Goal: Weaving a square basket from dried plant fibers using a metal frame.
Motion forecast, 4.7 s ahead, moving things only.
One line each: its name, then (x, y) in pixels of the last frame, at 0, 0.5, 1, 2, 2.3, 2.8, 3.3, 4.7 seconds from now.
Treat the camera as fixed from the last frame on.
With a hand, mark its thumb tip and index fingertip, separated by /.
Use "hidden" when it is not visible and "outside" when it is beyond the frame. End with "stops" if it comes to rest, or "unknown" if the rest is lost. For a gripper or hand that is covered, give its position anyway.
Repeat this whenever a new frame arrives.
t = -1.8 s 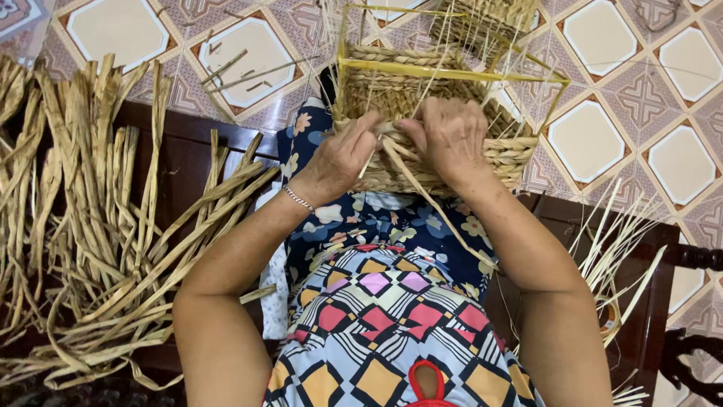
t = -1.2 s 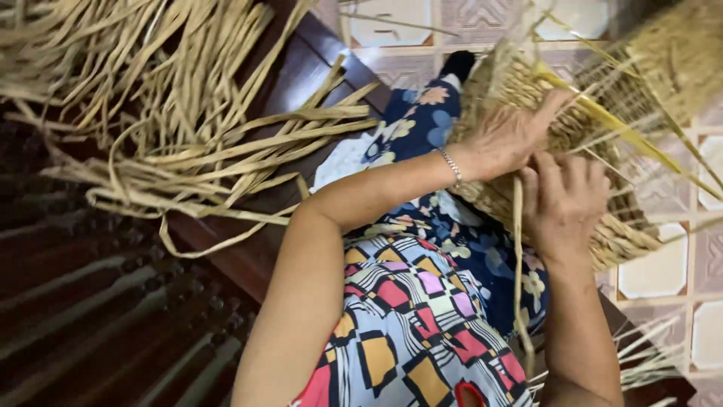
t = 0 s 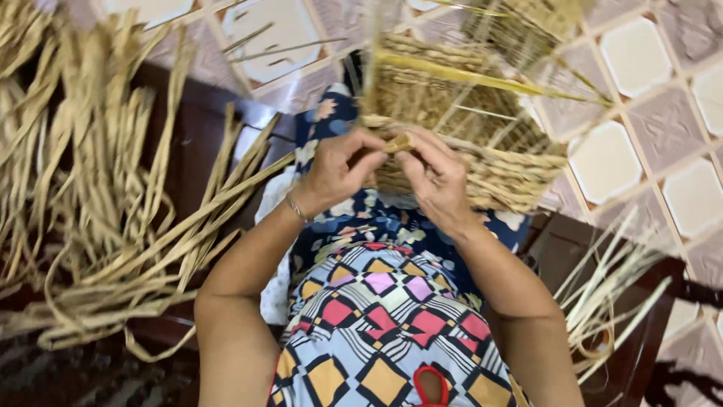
woven basket on yellow metal frame: (458, 119) (478, 116) (477, 105) (475, 110) (474, 111) (472, 110) (477, 110) (478, 114)
dried tan fiber strand: (243, 187) (512, 150) (593, 192) (607, 206) (592, 217) (526, 210) (509, 194) (647, 233)
left hand: (382, 156)/(382, 149) (418, 122)/(424, 93) (404, 146)/(401, 142) (423, 132)/(435, 118) (430, 132)/(436, 133) (444, 153)/(429, 141) (429, 146)/(429, 140) (424, 155)/(455, 141)
right hand: (403, 154)/(399, 137) outside/(718, 165) (426, 133)/(439, 133) (442, 170)/(453, 155) (457, 159)/(463, 161) (470, 134)/(474, 136) (456, 140)/(476, 141) (479, 148)/(491, 144)

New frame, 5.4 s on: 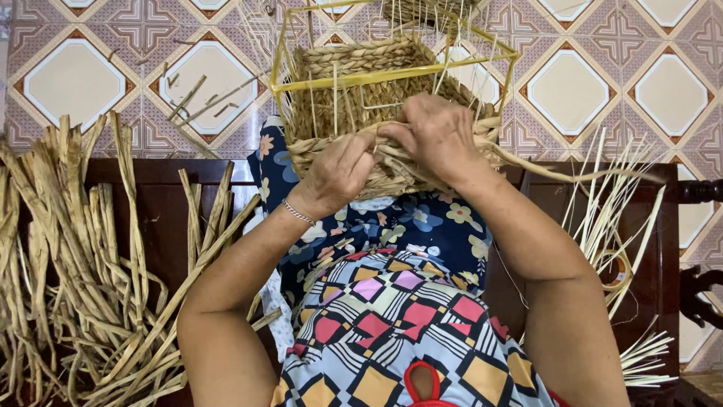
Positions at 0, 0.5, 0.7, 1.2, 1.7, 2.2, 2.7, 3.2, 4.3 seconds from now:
woven basket on yellow metal frame: (386, 102) (388, 99) (387, 100) (387, 102) (386, 110) (383, 108) (381, 109) (377, 105) (370, 110)
dried tan fiber strand: (531, 170) (528, 159) (502, 143) (517, 126) (396, 70) (389, 70) (432, 203) (429, 201) (419, 201)
left hand: (377, 158)/(363, 162) (380, 117)/(373, 110) (381, 117)/(382, 104) (380, 148)/(386, 134) (375, 130)/(375, 118) (373, 144)/(376, 121) (373, 151)/(380, 135) (377, 150)/(380, 130) (359, 145)/(371, 130)
right hand: (383, 132)/(410, 126) (399, 135)/(420, 129) (400, 174)/(419, 141) (410, 133)/(405, 127) (403, 154)/(393, 142) (393, 123)/(395, 124) (389, 127)/(385, 121) (405, 131)/(407, 114) (435, 131)/(434, 143)

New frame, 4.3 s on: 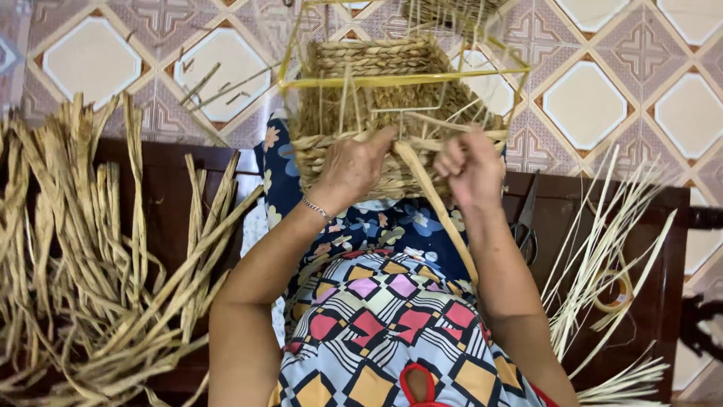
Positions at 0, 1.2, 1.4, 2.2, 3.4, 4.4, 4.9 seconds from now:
dried tan fiber strand: (436, 206) (437, 184) (437, 184) (453, 191) (450, 178) (439, 155) (453, 151)
dried tan fiber strand: (215, 243) (167, 278) (213, 265) (578, 199) (542, 264) (458, 173) (486, 224)
left hand: (382, 145)/(395, 131) (264, 177)/(259, 166) (307, 197)/(304, 185) (390, 171)/(406, 155) (416, 145)/(433, 127) (412, 164)/(436, 115) (420, 162)/(443, 127)
right hand: (458, 137)/(456, 149) (357, 205)/(349, 183) (336, 206)/(328, 190) unknown

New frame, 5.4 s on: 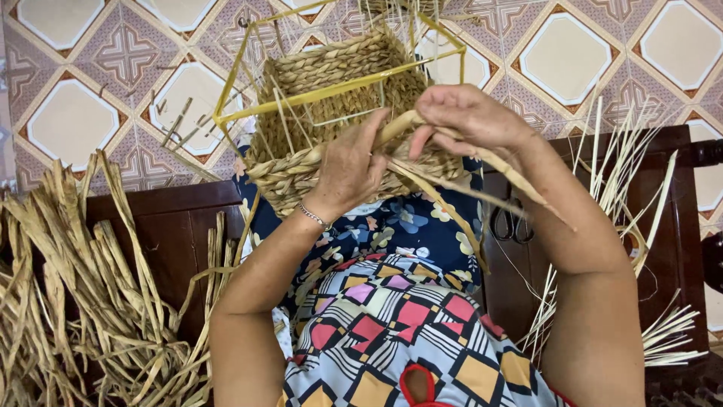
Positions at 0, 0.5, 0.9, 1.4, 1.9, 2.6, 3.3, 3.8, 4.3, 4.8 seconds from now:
woven basket on yellow metal frame: (348, 115) (345, 113) (347, 114) (343, 113) (344, 114) (346, 118) (351, 133) (402, 140) (380, 147) (373, 145)
dried tan fiber strand: (480, 153) (404, 134) (397, 142) (395, 154) (408, 142) (423, 131) (420, 160) (419, 159) (397, 159) (375, 168)
dried tan fiber strand: (443, 206) (440, 197) (442, 197) (418, 129) (532, 180) (426, 160) (441, 201) (431, 195) (422, 200) (400, 208)
left hand: (377, 150)/(382, 111) (379, 152)/(374, 143) (374, 135)/(366, 140) (372, 128)/(356, 105) (379, 157)/(399, 123) (399, 152)/(391, 145) (388, 145)/(386, 138) (375, 162)/(378, 159) (361, 157)/(358, 158) (342, 170)/(339, 166)
right hand: (422, 111)/(416, 127) (389, 143)/(413, 129) (392, 139)/(422, 138) (406, 174)/(424, 146) (421, 148)/(428, 136) (406, 129)/(440, 128) (434, 155)/(462, 167) (440, 156)/(463, 156) (505, 142)/(504, 138) (615, 204)/(615, 202)

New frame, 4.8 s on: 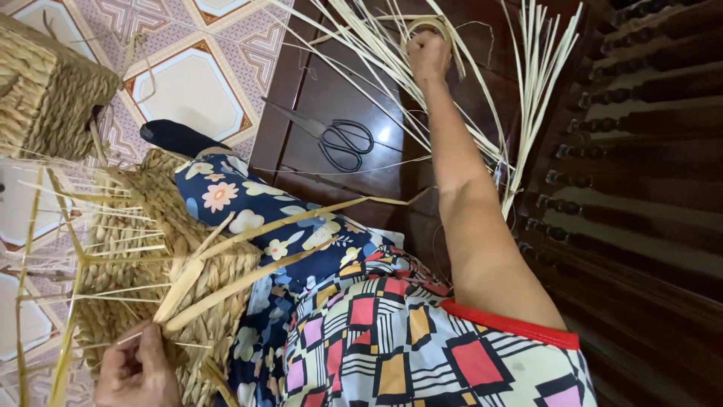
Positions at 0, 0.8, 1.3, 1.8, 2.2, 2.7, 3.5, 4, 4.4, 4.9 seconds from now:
woven basket on yellow metal frame: (152, 283) (147, 287) (81, 335) (81, 347) (65, 366) (64, 371) (34, 400) (79, 355) stops
dried tan fiber strand: (183, 285) (203, 260) (172, 279) (167, 287) hidden hidden hidden hidden hidden hidden
dried tan fiber strand: (237, 285) (247, 269) (220, 284) (232, 282) (232, 306) (244, 308) (225, 317) (232, 305) (176, 294) (162, 277)
thin white stick: (412, 68) (353, 45) (24, 382) (29, 355) outside outside (33, 370) outside (20, 364) outside
left hand: (151, 331)/(149, 327) (163, 306)/(161, 304) (140, 306)/(121, 305) (182, 314)/(161, 309) (155, 335)/(122, 326) (157, 326)/(124, 295) outside (152, 310)/(149, 311) (153, 305)/(161, 313) (132, 334)/(107, 338)
right hand: (414, 40)/(413, 38) (353, 17)/(348, 15) (152, 263)/(125, 247) (131, 268)/(110, 265) (133, 300)/(123, 300) (137, 304)/(124, 304) (149, 283)/(142, 284) (122, 310)/(119, 306) (194, 272)/(194, 266) (188, 256)/(203, 221)

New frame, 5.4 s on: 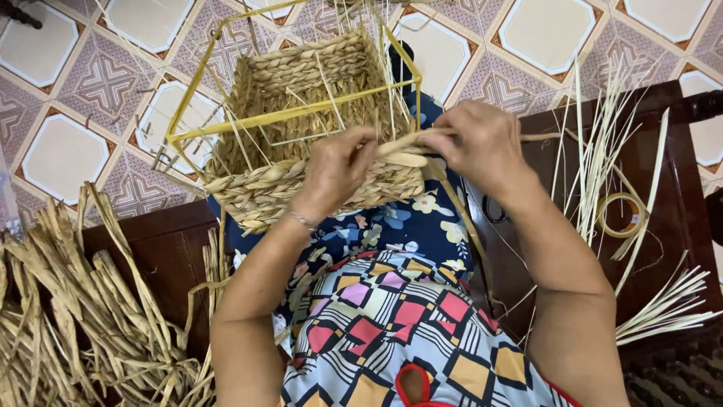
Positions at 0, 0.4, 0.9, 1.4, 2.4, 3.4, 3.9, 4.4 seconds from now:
dried tan fiber strand: (412, 140) (403, 142) (415, 131) (403, 157) (412, 143) (424, 147) (419, 147) (432, 163)
left hand: (375, 142)/(376, 143) (392, 165)/(378, 155) (375, 153)/(372, 147) (373, 132)/(363, 96) (406, 158)/(394, 148) (387, 134)/(375, 108) (402, 143)/(406, 114) (393, 148)/(395, 127)
right hand: (420, 139)/(439, 129) (410, 134)/(422, 133) (398, 140)/(427, 125) (410, 146)/(432, 141) (430, 135)/(432, 131) (416, 156)/(426, 133) (425, 142)/(424, 123) (414, 116)/(407, 99)

